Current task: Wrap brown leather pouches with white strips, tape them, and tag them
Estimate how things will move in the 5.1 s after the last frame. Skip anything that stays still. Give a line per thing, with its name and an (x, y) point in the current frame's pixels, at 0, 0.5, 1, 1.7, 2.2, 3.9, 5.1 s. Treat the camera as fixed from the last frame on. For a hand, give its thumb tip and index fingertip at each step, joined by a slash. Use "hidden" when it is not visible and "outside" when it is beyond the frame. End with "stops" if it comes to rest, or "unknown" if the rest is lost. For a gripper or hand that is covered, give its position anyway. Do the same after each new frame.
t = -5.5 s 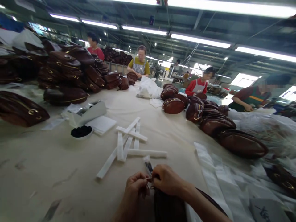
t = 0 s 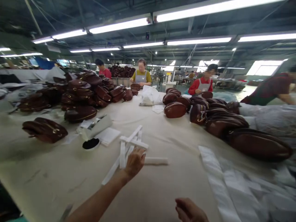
brown leather pouch: (257, 145) (255, 145) (257, 149) outside outside (159, 189) (174, 207)
wide white wrapping strip: hidden hidden hidden (154, 211) outside outside (179, 214)
left hand: (145, 155)/(148, 152) (185, 172)/(186, 169) (184, 174)/(185, 170) (145, 160)/(147, 160) outside/(188, 211) (176, 186)/(170, 178) (198, 195)/(184, 192)
right hand: (178, 198)/(176, 199) (251, 137)/(246, 132) (266, 138)/(259, 137) outside outside unknown

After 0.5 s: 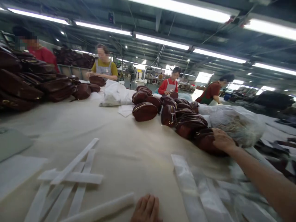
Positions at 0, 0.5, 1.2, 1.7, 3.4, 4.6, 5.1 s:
brown leather pouch: (210, 141) (212, 145) outside outside outside outside outside
left hand: (156, 213)/(158, 202) (155, 215)/(156, 204) outside unknown
right hand: (212, 139)/(208, 133) (224, 140)/(218, 138) unknown

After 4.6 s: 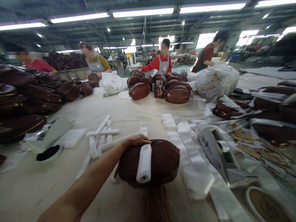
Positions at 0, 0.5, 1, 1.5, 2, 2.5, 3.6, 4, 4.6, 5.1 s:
brown leather pouch: (150, 162) (143, 160) (146, 162) (148, 162) (151, 162) hidden (153, 165) stops
wide white wrapping strip: (144, 162) (143, 163) (146, 164) (149, 163) (148, 162) (153, 164) (150, 166) (151, 166) (152, 169) (150, 166)
left hand: (154, 143)/(147, 147) (146, 144)/(140, 148) (146, 145)/(142, 148) (146, 146)/(143, 148) (149, 145)/(145, 146) unknown

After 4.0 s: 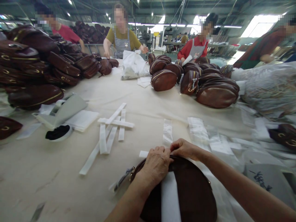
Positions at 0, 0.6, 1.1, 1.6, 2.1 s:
left hand: (171, 159)/(168, 156) (171, 160)/(167, 158) (164, 157)/(164, 149) (163, 160)/(164, 156) (157, 158)/(166, 155)
right hand: (170, 155)/(169, 155) (165, 137)/(168, 137) (167, 161)/(171, 162) (167, 168)/(167, 171) (180, 204)/(160, 195)

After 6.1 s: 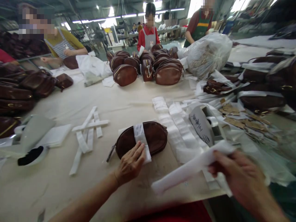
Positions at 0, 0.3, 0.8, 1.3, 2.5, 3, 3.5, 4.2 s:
long white folded strip: (193, 166) (156, 157) (151, 157) (147, 158) stops
left hand: (140, 159)/(147, 151) (145, 165)/(147, 150) (140, 158)/(146, 151) (141, 159)/(146, 152) (142, 167)/(145, 163) (146, 158)/(147, 152) stops
right hand: (214, 155)/(211, 158) (163, 154)/(165, 154) (163, 151)/(162, 152) (163, 172)/(153, 169) (154, 175)/(147, 172) (155, 176)/(147, 174) (157, 181)/(150, 180) (147, 165)/(140, 168)

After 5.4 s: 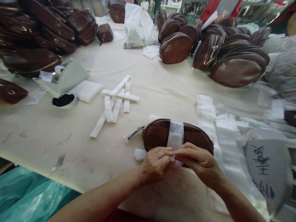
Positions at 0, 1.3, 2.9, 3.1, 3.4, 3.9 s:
left hand: (172, 162)/(173, 163) (173, 167)/(176, 162) stops
right hand: (177, 157)/(173, 159) (177, 143)/(177, 145) unknown

